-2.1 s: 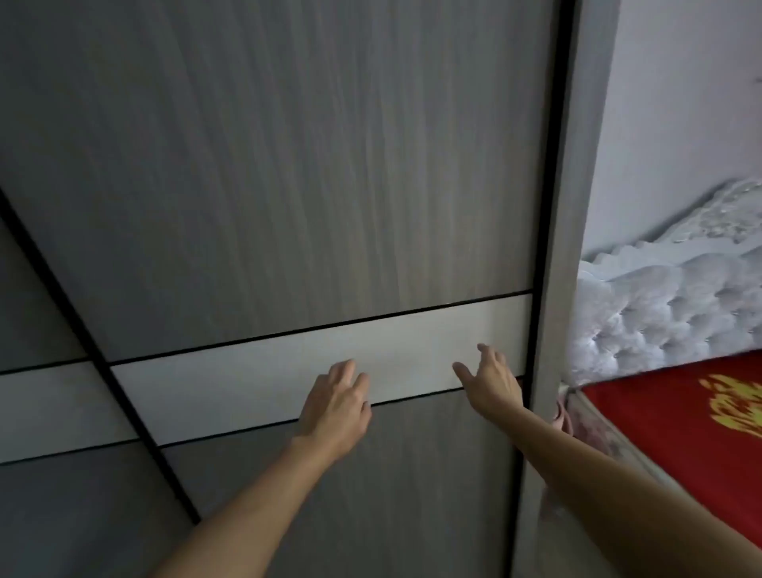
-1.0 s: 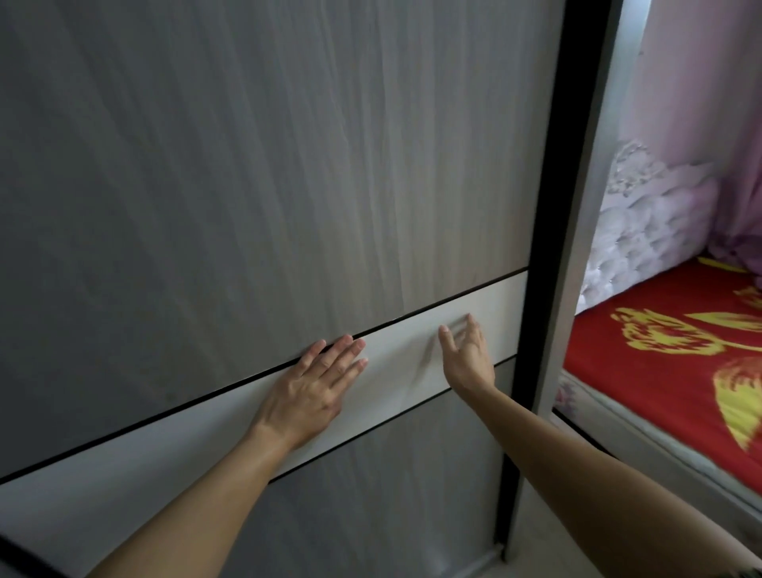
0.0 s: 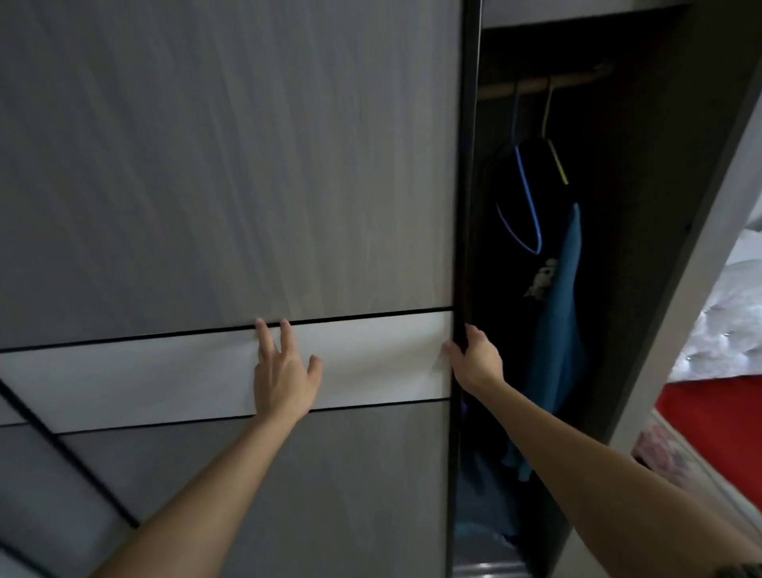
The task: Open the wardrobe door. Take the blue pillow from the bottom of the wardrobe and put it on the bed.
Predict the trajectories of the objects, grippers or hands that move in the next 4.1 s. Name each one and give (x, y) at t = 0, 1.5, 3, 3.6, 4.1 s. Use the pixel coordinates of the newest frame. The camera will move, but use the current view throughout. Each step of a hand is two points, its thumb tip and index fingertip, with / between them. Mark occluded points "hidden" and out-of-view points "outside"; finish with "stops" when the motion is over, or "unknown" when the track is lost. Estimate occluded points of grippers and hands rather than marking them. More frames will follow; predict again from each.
gray sliding wardrobe door with white stripe: (202, 298) (225, 511) stops
blue pillow: hidden (281, 487) (281, 487) (417, 477) (415, 482)
left hand: (313, 356)/(282, 321) (119, 411)/(105, 382) (383, 493)/(382, 493) (380, 470)/(377, 464) (376, 468)/(373, 469)
right hand: (449, 341)/(465, 326) (244, 403)/(268, 419) (444, 485)/(450, 480) (439, 461)/(441, 453) (445, 462)/(450, 468)

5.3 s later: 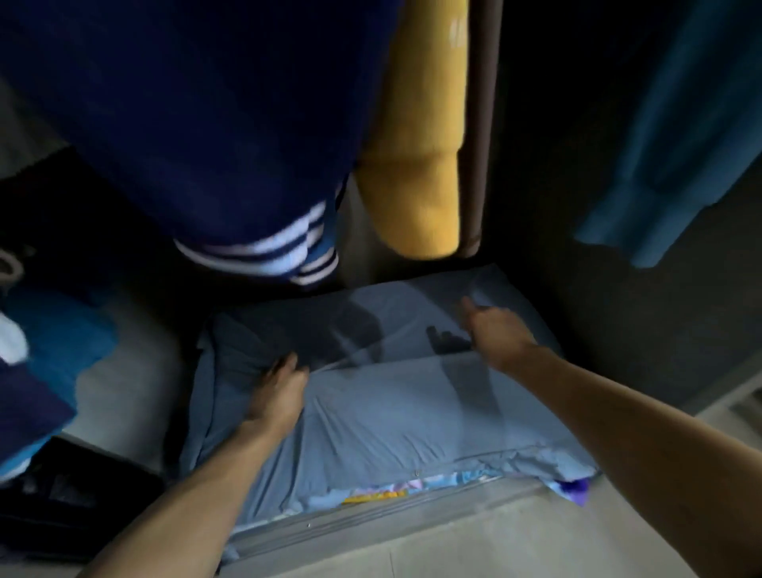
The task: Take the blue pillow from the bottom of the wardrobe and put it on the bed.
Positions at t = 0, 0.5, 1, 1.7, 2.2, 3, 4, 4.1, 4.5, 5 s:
blue pillow: (387, 387) (342, 453) outside hidden hidden hidden outside outside outside outside
left hand: (296, 377)/(299, 375) (242, 399)/(280, 375) outside unknown
right hand: (465, 334)/(461, 307) (434, 371)/(432, 365) (595, 410)/(549, 402) unknown

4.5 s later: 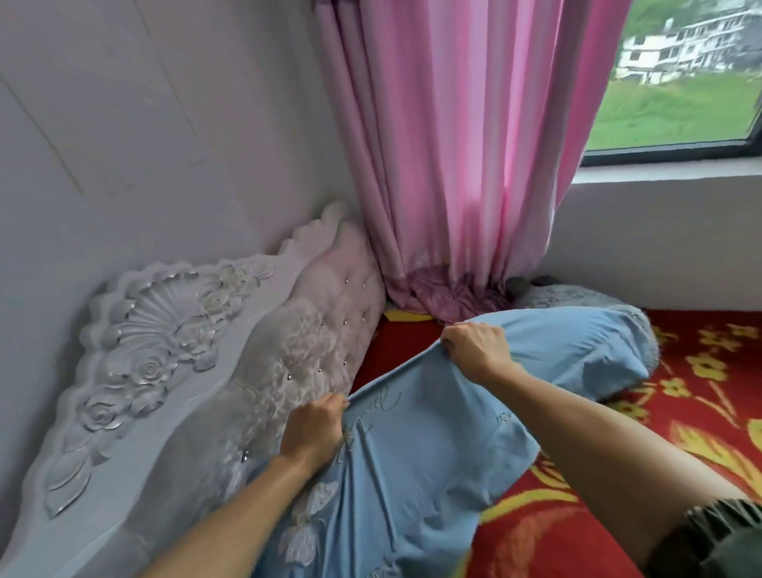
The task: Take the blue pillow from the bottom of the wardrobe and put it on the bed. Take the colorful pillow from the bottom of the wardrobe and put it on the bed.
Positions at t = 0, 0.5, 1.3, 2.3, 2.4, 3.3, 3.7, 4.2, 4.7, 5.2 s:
blue pillow: (429, 435) (396, 385) (415, 383) (413, 369) (414, 375) (413, 386) stops
left hand: (337, 411)/(337, 420) (342, 362)/(340, 372) (403, 407)/(397, 404) (368, 360)/(368, 362) (376, 372)/(370, 365) (351, 386)/(352, 380) (349, 420)/(344, 413) (315, 548)/(306, 543) outside outside
right hand: (450, 341)/(447, 345) (418, 309)/(417, 310) (441, 352)/(438, 348) (448, 334)/(449, 335) (434, 348)/(440, 340) (424, 394)/(437, 382) (428, 396)/(437, 387) (380, 479)/(385, 468) outside outside

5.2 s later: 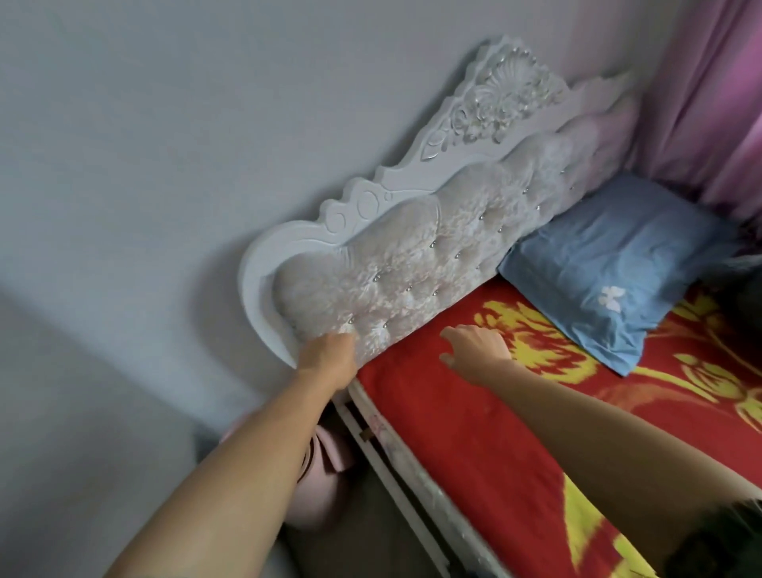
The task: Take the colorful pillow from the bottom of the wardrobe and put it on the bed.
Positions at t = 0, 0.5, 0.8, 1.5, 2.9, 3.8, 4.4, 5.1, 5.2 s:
left hand: (344, 354)/(347, 351) outside/(236, 568) outside outside outside outside outside unknown
right hand: (440, 352)/(443, 333) (351, 483)/(347, 471) outside outside outside outside outside outside outside

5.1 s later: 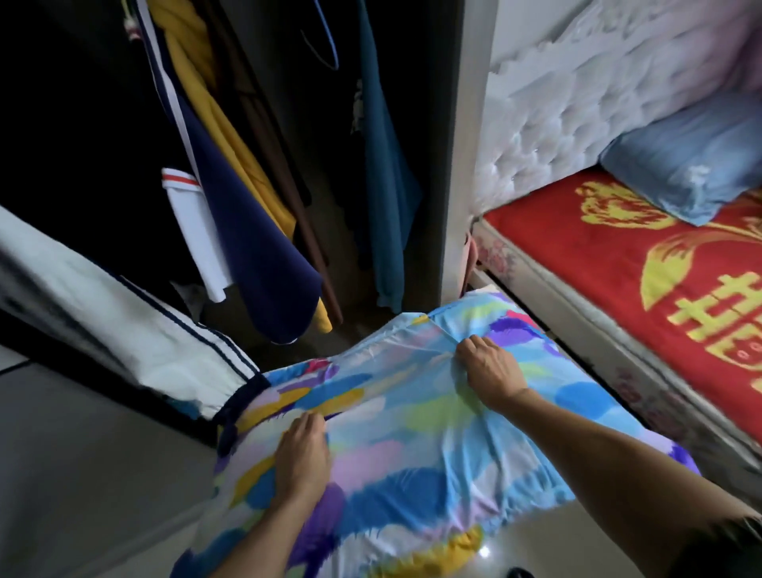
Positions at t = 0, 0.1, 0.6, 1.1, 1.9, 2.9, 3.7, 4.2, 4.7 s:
colorful patterned pillow: (405, 435) (435, 431) (661, 337) (729, 247) (631, 142) (587, 189) (592, 211) (580, 217) (580, 217)
left hand: (317, 452)/(321, 447) (345, 429)/(348, 430) (575, 308)/(585, 307) (658, 196)/(649, 203) (585, 120)/(588, 117) (574, 204)/(575, 200) (586, 212)/(580, 209) (577, 183)/(572, 184) (558, 159)/(553, 162)
right hand: (469, 363)/(464, 352) (502, 357)/(501, 351) outside/(757, 270) outside (708, 93)/(708, 100) (626, 173)/(624, 176) (619, 189)/(616, 191) (627, 175)/(622, 171) (613, 143)/(607, 140)

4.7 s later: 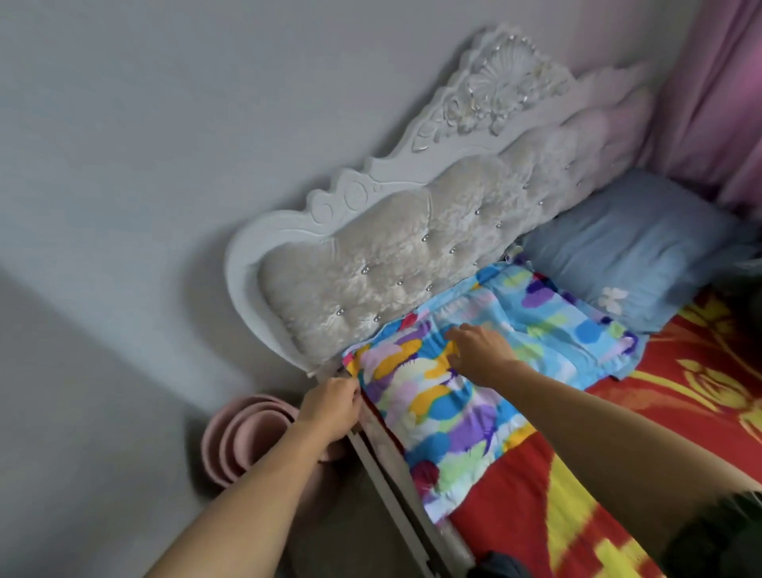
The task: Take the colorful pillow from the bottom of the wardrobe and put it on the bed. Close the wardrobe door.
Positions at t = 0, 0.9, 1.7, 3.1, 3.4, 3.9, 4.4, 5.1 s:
left hand: (360, 395)/(357, 393) outside unknown
right hand: (453, 354)/(449, 338) outside unknown

